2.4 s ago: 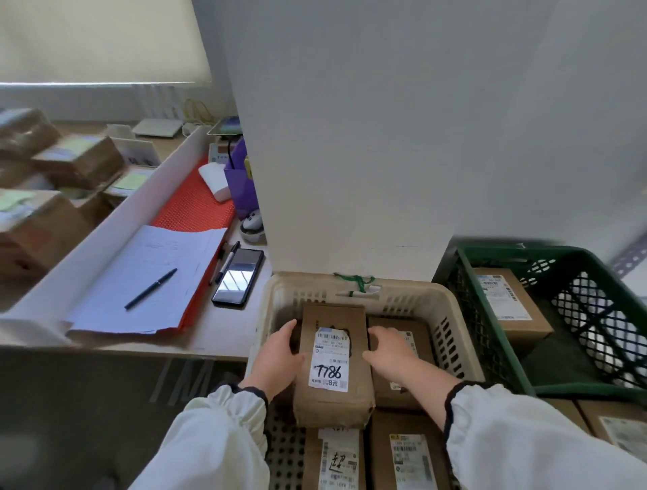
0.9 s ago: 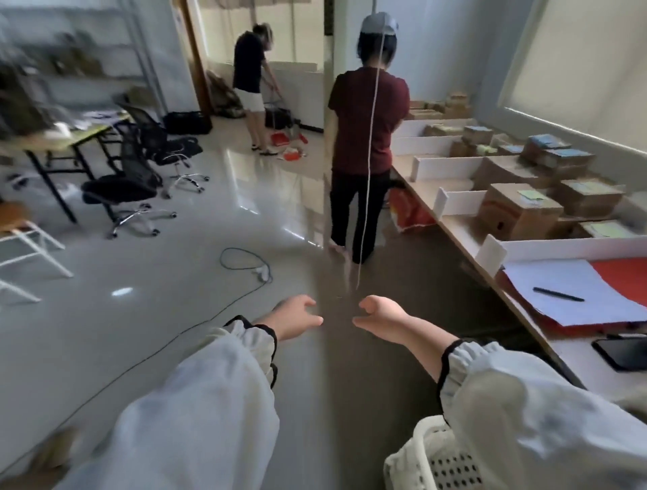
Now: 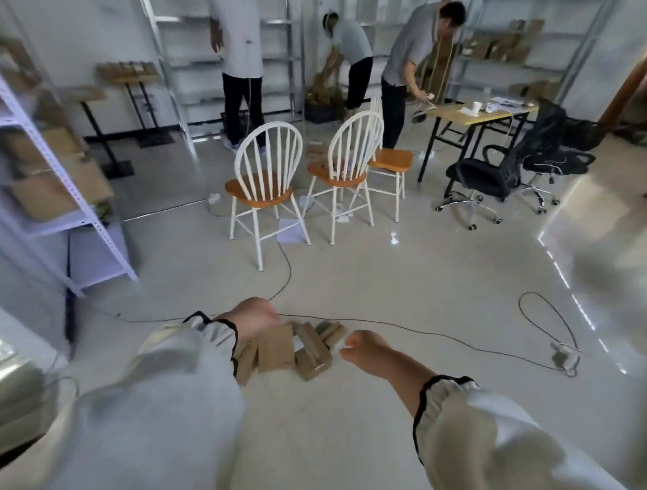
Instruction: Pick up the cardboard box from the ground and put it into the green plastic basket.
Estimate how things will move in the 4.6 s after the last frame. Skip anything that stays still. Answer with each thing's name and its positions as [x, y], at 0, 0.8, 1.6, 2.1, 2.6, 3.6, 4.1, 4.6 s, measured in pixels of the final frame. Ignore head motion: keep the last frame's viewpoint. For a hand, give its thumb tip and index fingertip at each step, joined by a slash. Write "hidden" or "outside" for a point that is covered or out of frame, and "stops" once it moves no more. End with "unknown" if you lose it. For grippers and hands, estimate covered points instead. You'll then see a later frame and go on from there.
flat cardboard box with orange-trimmed label: hidden [192, 431] [204, 436] [220, 442] [231, 433] [240, 428] [236, 426] [235, 427]
left hand: [276, 319]/[273, 323] [196, 426]/[184, 424] [216, 449]/[186, 436] [203, 446]/[198, 449] [213, 442]/[212, 436] [236, 439]/[219, 437] [222, 449]/[209, 450] [200, 439]/[205, 448]
right hand: [342, 349]/[340, 345] [236, 407]/[238, 402] [210, 418]/[210, 429] [223, 405]/[229, 409] [240, 412]/[242, 412] [234, 405]/[235, 397] [243, 395]/[251, 400] [238, 404]/[243, 409]

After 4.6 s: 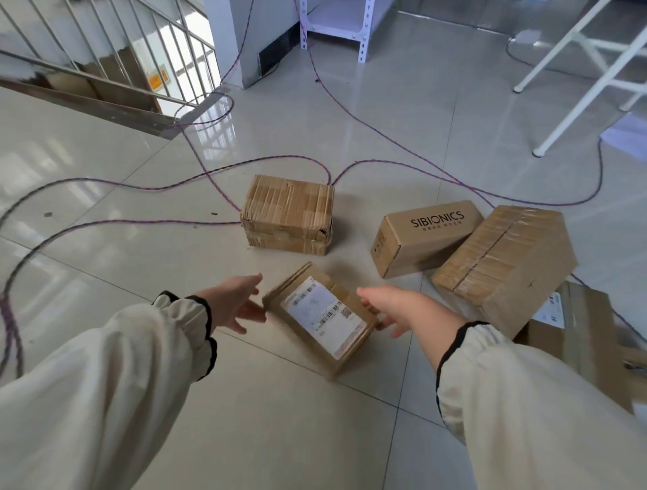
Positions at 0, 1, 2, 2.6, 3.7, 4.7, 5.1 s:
flat cardboard box with orange-trimmed label: [321, 318] [320, 283] hidden hidden hidden hidden hidden
left hand: [262, 277]/[261, 297] [289, 240]/[297, 261] unknown
right hand: [358, 290]/[356, 307] [362, 257]/[344, 278] unknown

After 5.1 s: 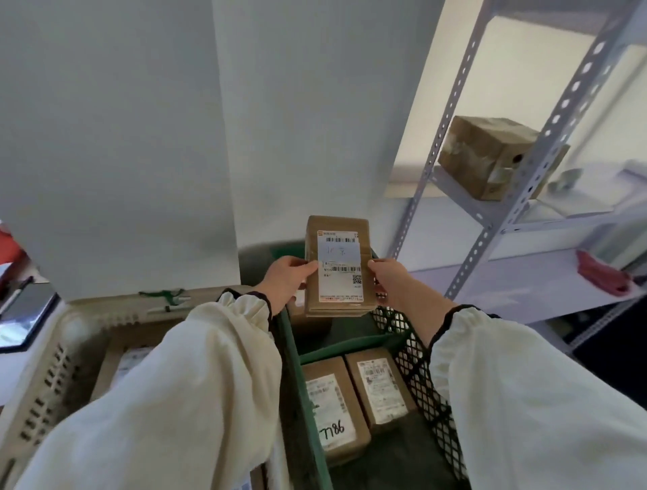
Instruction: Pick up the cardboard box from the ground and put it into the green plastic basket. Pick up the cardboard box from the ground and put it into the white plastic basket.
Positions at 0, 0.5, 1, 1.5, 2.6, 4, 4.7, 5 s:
flat cardboard box with orange-trimmed label: [340, 266] [356, 269] [348, 277] [343, 284] [353, 276] hidden hidden hidden
left hand: [316, 260]/[311, 261] [346, 277]/[340, 270] [348, 300]/[327, 270] [343, 308]/[324, 275] [306, 285]/[284, 275] unknown
right hand: [368, 266]/[364, 267] [365, 269]/[362, 268] [358, 281]/[357, 274] [352, 287]/[351, 281] [315, 281]/[317, 276] unknown

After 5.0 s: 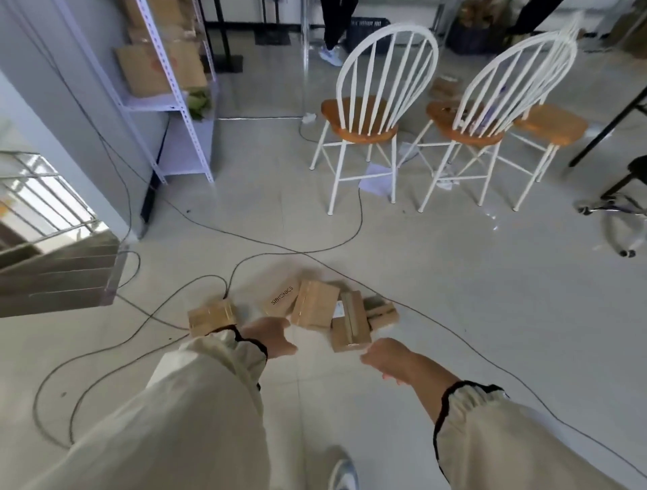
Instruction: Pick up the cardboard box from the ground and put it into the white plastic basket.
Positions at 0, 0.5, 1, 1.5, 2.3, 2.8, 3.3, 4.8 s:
taped cardboard box with yellow-cornered label: [315, 304] [315, 304] [313, 301] [308, 309] [304, 338] [302, 345] [295, 351] [302, 346]
left hand: [295, 345]/[288, 319] [301, 316]/[298, 307] [295, 315]/[294, 306] [293, 311]/[292, 303] [288, 337]/[286, 337] [285, 338]/[286, 333] [279, 328]/[271, 326] [288, 341]/[288, 342]
right hand: [361, 356]/[371, 349] [323, 319]/[325, 320] [304, 312]/[322, 308] [309, 321]/[310, 321] [317, 333]/[313, 335] [322, 327]/[324, 324] [328, 351]/[328, 354] [310, 339]/[308, 345]

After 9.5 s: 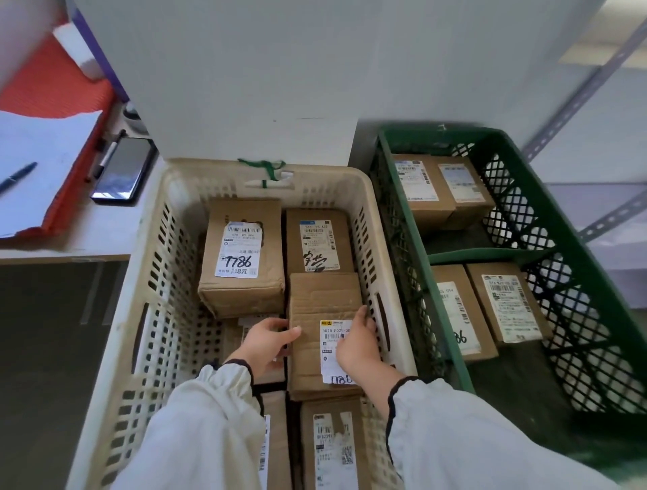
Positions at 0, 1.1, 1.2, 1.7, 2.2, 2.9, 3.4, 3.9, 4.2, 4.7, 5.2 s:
taped cardboard box with yellow-cornered label: [326, 334] [324, 371] [324, 371] [324, 371] hidden hidden hidden hidden hidden hidden hidden
left hand: [301, 328]/[292, 324] [193, 288]/[181, 275] [169, 294]/[158, 283] outside unknown
right hand: [344, 339]/[368, 302] [276, 267]/[304, 251] [255, 274]/[284, 262] outside unknown

